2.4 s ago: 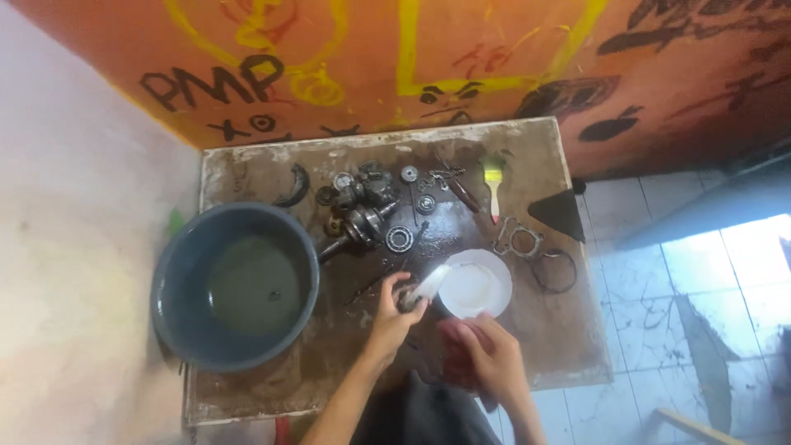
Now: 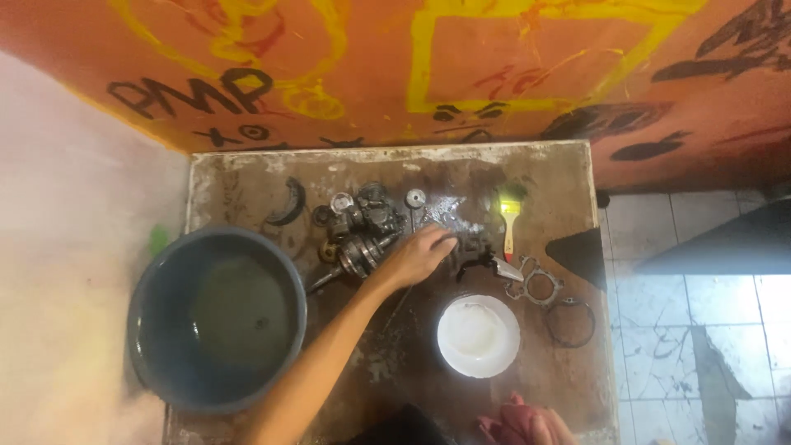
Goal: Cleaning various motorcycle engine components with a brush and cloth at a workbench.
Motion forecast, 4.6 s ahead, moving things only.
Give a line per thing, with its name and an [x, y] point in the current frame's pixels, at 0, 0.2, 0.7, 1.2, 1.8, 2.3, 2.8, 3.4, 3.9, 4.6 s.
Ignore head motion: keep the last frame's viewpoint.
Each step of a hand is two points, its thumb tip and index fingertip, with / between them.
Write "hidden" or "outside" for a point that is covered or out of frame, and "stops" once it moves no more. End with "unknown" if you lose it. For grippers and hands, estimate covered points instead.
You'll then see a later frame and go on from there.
red cloth: [513, 423] [498, 429] outside [328, 430] outside outside [353, 410] [364, 402] [344, 423] outside
metal timing chain: [450, 237] [391, 295] [326, 402] hidden hidden outside outside outside outside outside
left hand: [452, 241]/[448, 236] [395, 275]/[410, 272] [312, 343]/[354, 318] [306, 386]/[334, 345] [342, 404]/[360, 361] [304, 393]/[343, 361] [315, 402]/[352, 359] [320, 390]/[359, 351] [312, 365]/[345, 346] [301, 389]/[337, 351]
right hand: [516, 409]/[518, 412] [539, 414]/[510, 414] outside/[402, 429] [326, 427]/[328, 410] outside outside [349, 422]/[348, 416] [364, 409]/[358, 398] [348, 435]/[349, 420] outside

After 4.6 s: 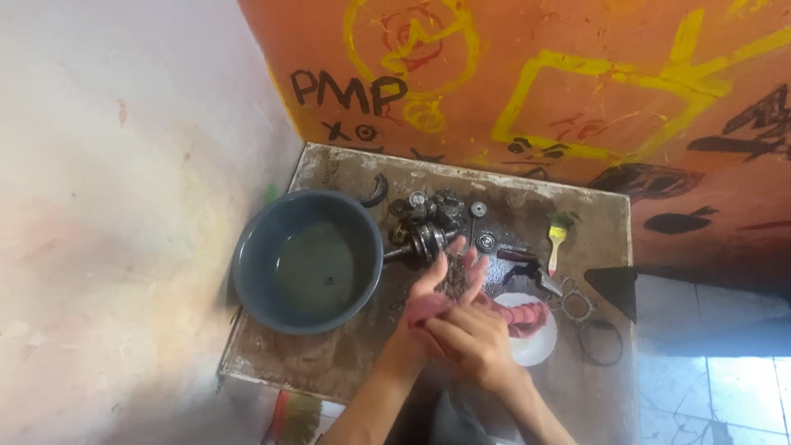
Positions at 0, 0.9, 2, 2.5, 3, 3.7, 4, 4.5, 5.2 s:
red cloth: [435, 311] [441, 313] [450, 307] [434, 315] [483, 273] [449, 311] [479, 362] [469, 348] [463, 301]
metal timing chain: [454, 277] hidden hidden [445, 267] [447, 268] [449, 268] [437, 277] [452, 300] [436, 298]
left hand: [437, 263]/[460, 247] [438, 253]/[456, 249] [438, 263]/[462, 266] [431, 248]/[459, 250] [457, 255]/[487, 248] [433, 253]/[462, 252] [415, 238]/[439, 231] [426, 273]/[441, 254] [427, 263]/[446, 258]
right hand: [441, 320]/[444, 309] [457, 310]/[458, 299] [439, 303]/[443, 292] [441, 309]/[450, 300] [485, 275]/[487, 269] [460, 307]/[464, 302] [460, 325]/[460, 300] [466, 298]/[464, 293] [458, 305]/[466, 293]

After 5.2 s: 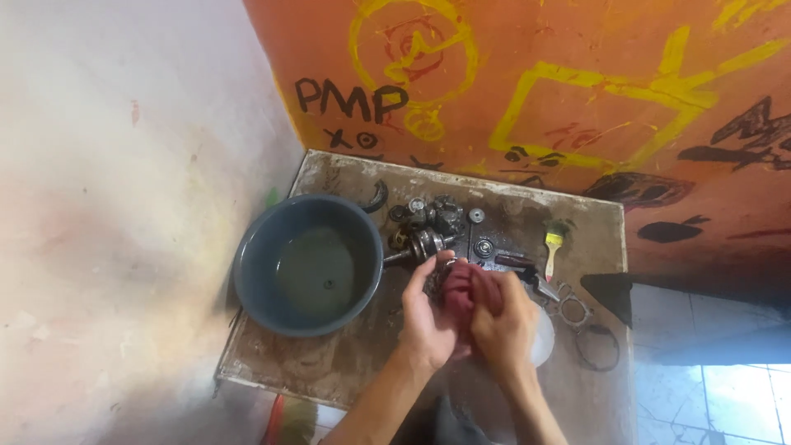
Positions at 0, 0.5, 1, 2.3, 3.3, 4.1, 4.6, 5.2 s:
red cloth: [463, 294] [467, 282] [437, 294] [449, 298] [468, 280] [480, 290] [486, 293] [636, 442]
metal timing chain: [436, 290] [435, 290] hidden hidden hidden [453, 292] [458, 294] [549, 355]
left hand: [429, 256]/[447, 252] [428, 262]/[450, 247] [427, 258]/[443, 247] [429, 256]/[447, 259] [437, 257]/[457, 240] [439, 267]/[454, 266] [453, 264]/[465, 263] [559, 341]/[561, 338]
right hand: [459, 298]/[466, 286] [462, 286]/[466, 281] [450, 296]/[458, 259] [451, 297]/[452, 286] [455, 283]/[474, 262] [465, 294]/[461, 278] [474, 294]/[475, 278] [673, 441]/[673, 434]

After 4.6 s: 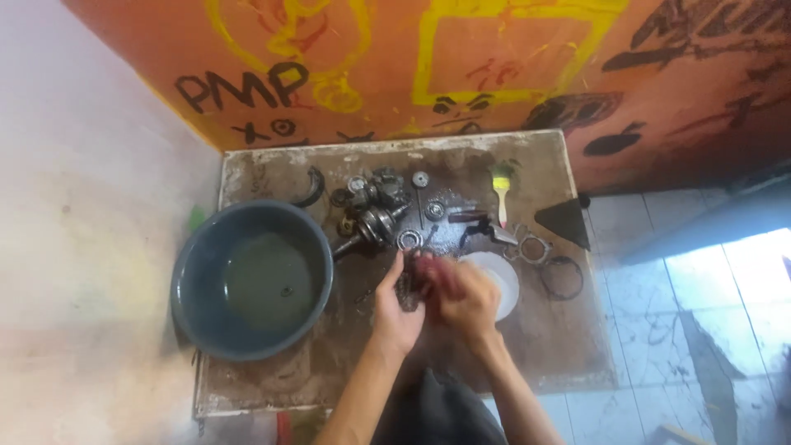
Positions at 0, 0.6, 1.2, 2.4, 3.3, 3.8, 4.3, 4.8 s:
red cloth: [438, 274] [614, 372] outside [546, 402] [465, 366] [415, 347] [385, 328] [378, 322]
metal timing chain: [409, 283] [522, 307] [544, 340] [545, 347] stops
long black chain guide strip: hidden [387, 283] [387, 283] [396, 286] [387, 299] [393, 299] [414, 277] [383, 321]
left hand: [400, 250]/[413, 246] [528, 291]/[531, 286] [551, 334]/[551, 323] [397, 291]/[392, 281] [390, 302]/[398, 300] [368, 307]/[386, 303] [367, 313]/[389, 330] [363, 325]/[382, 313]
right hand: [426, 279]/[422, 263] [647, 363]/[646, 354] outside [581, 408]/[577, 395] [475, 349]/[475, 335] [409, 342]/[408, 325] [388, 312]/[380, 296] [381, 311]/[375, 293]

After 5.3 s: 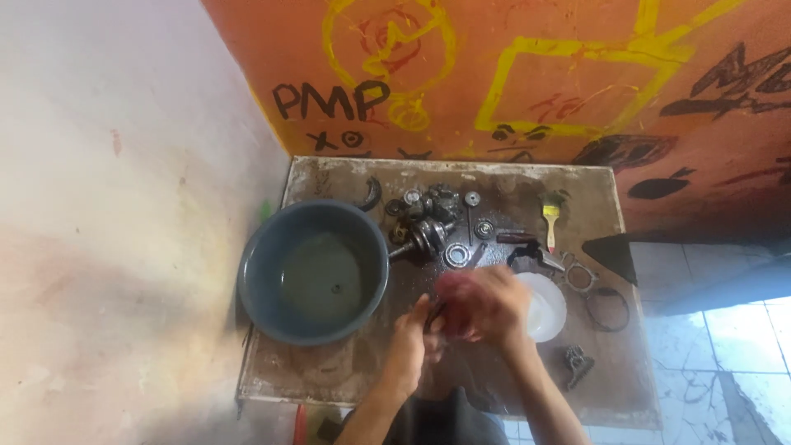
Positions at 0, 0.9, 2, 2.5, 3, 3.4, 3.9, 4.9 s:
red cloth: [457, 304] [454, 292] [462, 317] [439, 323] [479, 293] [448, 332] [463, 317] [429, 327]
long black chain guide strip: [435, 314] hidden [435, 327] [466, 286] [453, 303] [466, 289] [445, 325] [448, 294]
left hand: [421, 298]/[433, 327] [429, 300]/[441, 310] [435, 341]/[437, 337] [426, 332]/[431, 316] [425, 322]/[434, 346] [429, 335]/[413, 356] [434, 331]/[421, 362] [454, 348]/[461, 315]
right hand: [458, 289]/[454, 275] [457, 278]/[454, 267] [454, 309]/[450, 292] [450, 305]/[445, 292] [467, 288]/[460, 271] [454, 331]/[448, 304] [450, 329]/[441, 306] [444, 329]/[438, 313]

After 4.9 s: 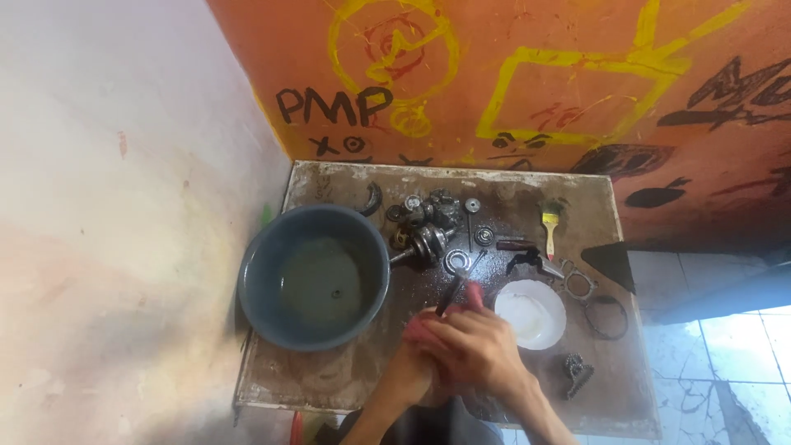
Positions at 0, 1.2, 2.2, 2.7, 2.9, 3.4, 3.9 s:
red cloth: [429, 331] [475, 318] [463, 332] [476, 311] [474, 322] [477, 329] [469, 329]
long black chain guide strip: [447, 298] [444, 333] [465, 304] hidden hidden hidden [466, 291]
left hand: [454, 351]/[460, 318] [429, 324]/[426, 362] [444, 338]/[435, 366] [451, 321]/[467, 339] [442, 325]/[452, 355] [456, 322]/[468, 314] [447, 301]/[473, 324]
right hand: [444, 333]/[438, 317] [463, 325]/[459, 307] [464, 323]/[460, 313] [471, 313]/[461, 308] [467, 327]/[475, 307] [476, 327]/[480, 309] [481, 318]/[478, 307]

